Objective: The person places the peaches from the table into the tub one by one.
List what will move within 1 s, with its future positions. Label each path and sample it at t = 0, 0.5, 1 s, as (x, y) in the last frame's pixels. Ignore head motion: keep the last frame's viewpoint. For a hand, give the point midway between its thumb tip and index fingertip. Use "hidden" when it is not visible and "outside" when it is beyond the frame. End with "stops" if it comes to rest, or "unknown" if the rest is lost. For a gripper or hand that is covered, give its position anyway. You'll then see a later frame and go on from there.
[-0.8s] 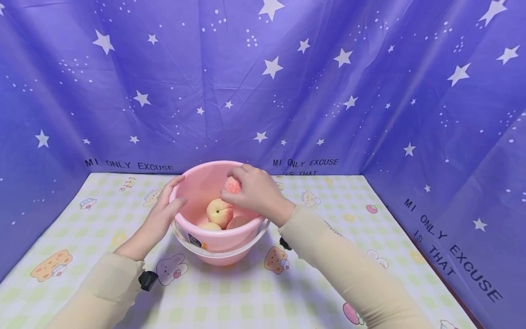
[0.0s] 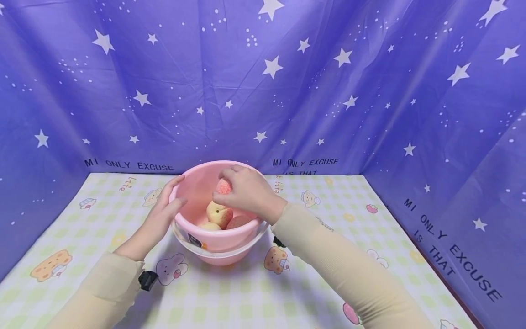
pink and yellow peach: (224, 187) (221, 188) (219, 215)

